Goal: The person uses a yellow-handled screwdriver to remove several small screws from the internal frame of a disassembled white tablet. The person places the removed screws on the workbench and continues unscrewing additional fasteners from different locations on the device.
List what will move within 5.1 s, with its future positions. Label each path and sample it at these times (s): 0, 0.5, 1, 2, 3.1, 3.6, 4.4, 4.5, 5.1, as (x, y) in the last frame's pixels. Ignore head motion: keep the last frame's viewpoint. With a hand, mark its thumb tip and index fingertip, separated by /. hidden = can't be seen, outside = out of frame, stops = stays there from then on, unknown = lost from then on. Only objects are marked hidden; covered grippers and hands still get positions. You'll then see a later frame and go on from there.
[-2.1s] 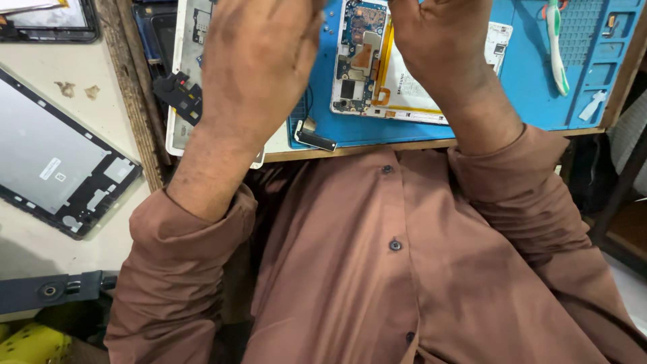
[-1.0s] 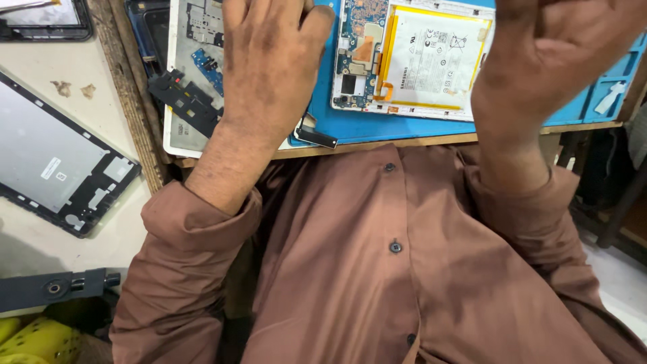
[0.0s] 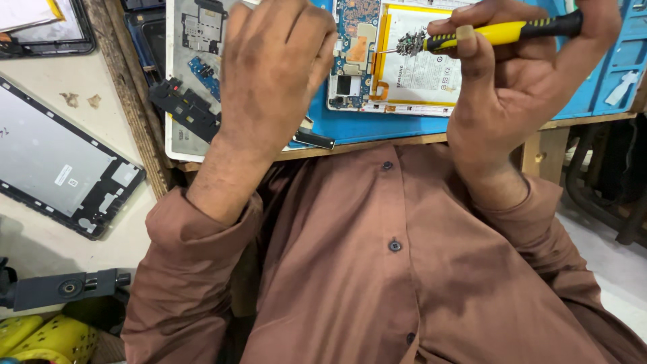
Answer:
yellow and black screwdriver: (495, 33) (493, 67) (504, 73) (503, 81) (508, 83) (503, 80) (426, 31) (414, 24) (396, 21)
left hand: (328, 39)/(321, 35) (369, 55)/(362, 53) (371, 58)/(372, 60) (368, 52)/(373, 56) (370, 49)/(380, 47) (373, 46)/(378, 45) (314, 10)/(307, 28) (312, 15)/(307, 30) (314, 24)/(302, 25)
right hand: (459, 34)/outside (461, 51)/(571, 14) (469, 55)/(582, 19) (475, 70)/(593, 37) (473, 80)/(587, 52) (463, 76)/(555, 60) (400, 32)/outside (393, 23)/outside (375, 21)/outside

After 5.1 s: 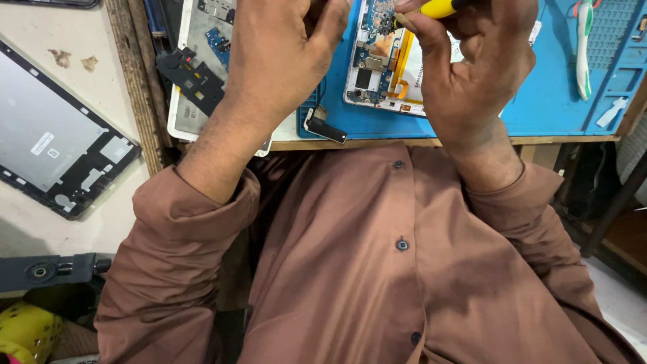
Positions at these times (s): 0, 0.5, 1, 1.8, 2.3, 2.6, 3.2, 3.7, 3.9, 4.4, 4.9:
yellow and black screwdriver: (435, 8) (429, 12) (428, 12) (410, 10) (404, 9) (397, 20) (395, 29) (410, 10) (411, 11) outside (412, 9)
left hand: (340, 7)/(326, 7) (341, 6)/(329, 12) (340, 5)/(327, 18) (339, 4)/(323, 16) outside/(317, 18) (334, 2)/(319, 12) outside/(316, 12) outside/(316, 19) outside/(316, 12) outside/(321, 11) (344, 11)/(336, 2)
right hand: (409, 8)/outside (403, 12)/outside (404, 12)/outside (394, 29)/outside (397, 24)/outside (385, 46)/(405, 9) (373, 36)/(391, 5) (389, 32)/outside (392, 31)/outside (391, 24)/outside (381, 21)/outside

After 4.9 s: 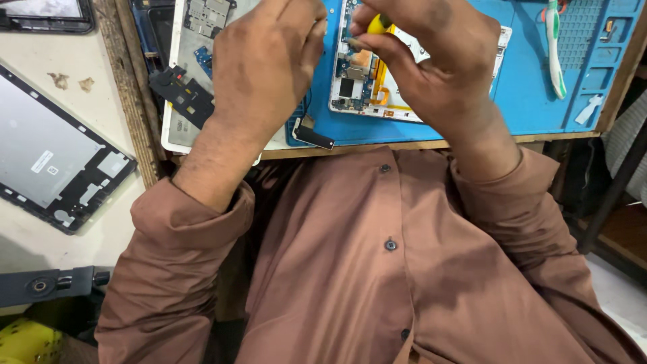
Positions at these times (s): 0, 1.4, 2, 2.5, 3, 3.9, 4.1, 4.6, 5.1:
yellow and black screwdriver: (378, 24) (372, 24) (371, 30) (379, 26) (369, 34) (368, 35) (364, 41) (476, 25) (480, 27)
left hand: (322, 29)/(313, 21) (317, 36)/(311, 32) (315, 39)/(311, 31) (315, 37)/(313, 33) (306, 37)/(306, 35) (314, 35)/(311, 33) (311, 40)/(309, 36) (314, 40)/(314, 32) (317, 37)/(318, 28)
right hand: (353, 36)/(375, 1) (350, 39)/outside (364, 28)/outside (352, 34)/outside (345, 37)/outside (368, 28)/outside (363, 37)/outside (451, 29)/outside (460, 32)/outside

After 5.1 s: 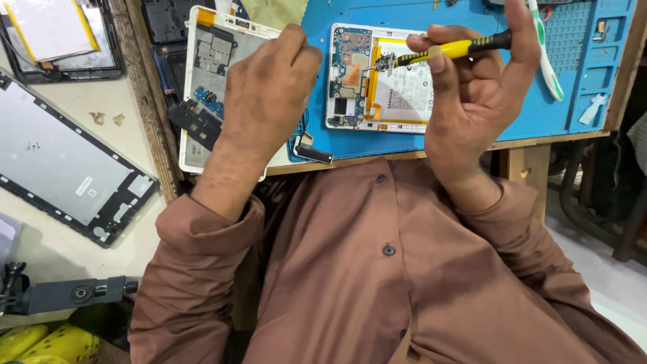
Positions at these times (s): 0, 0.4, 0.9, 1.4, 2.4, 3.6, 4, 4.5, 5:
yellow and black screwdriver: (452, 50) (453, 51) (465, 64) (473, 73) (472, 77) (428, 60) (370, 77) (351, 82) (344, 83)
left hand: (309, 67)/(308, 60) (302, 66)/(305, 60) (346, 73)/(345, 71) (350, 70)/(356, 75) (346, 65)/(356, 71) (284, 49)/(275, 47) (288, 51)/(277, 45) stops
right hand: (434, 55)/(510, 11) (437, 55)/(514, 14) (450, 74)/(544, 32) (459, 82)/(567, 48) (453, 82)/(547, 60) (414, 67)/(496, 29) (362, 82)/(403, 43) (345, 87)/(367, 50) (339, 86)/(355, 54)

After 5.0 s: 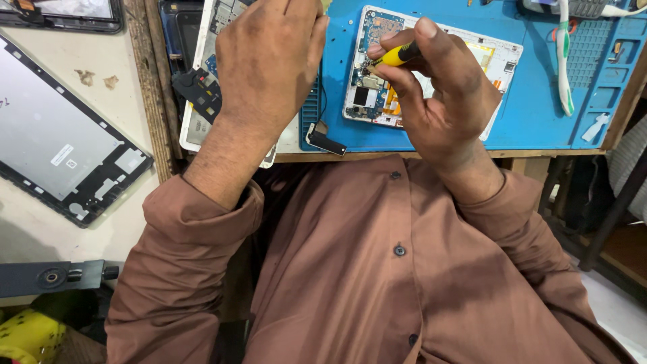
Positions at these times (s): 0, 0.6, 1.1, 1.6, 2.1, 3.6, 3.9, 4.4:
right hand: (380, 63)/(425, 20) (380, 63)/(426, 21) (380, 64)/(424, 24) (380, 64)/(423, 23) (373, 64)/(415, 23) (371, 69)/(388, 36) (364, 74)/(387, 37) (370, 62)/(385, 42)

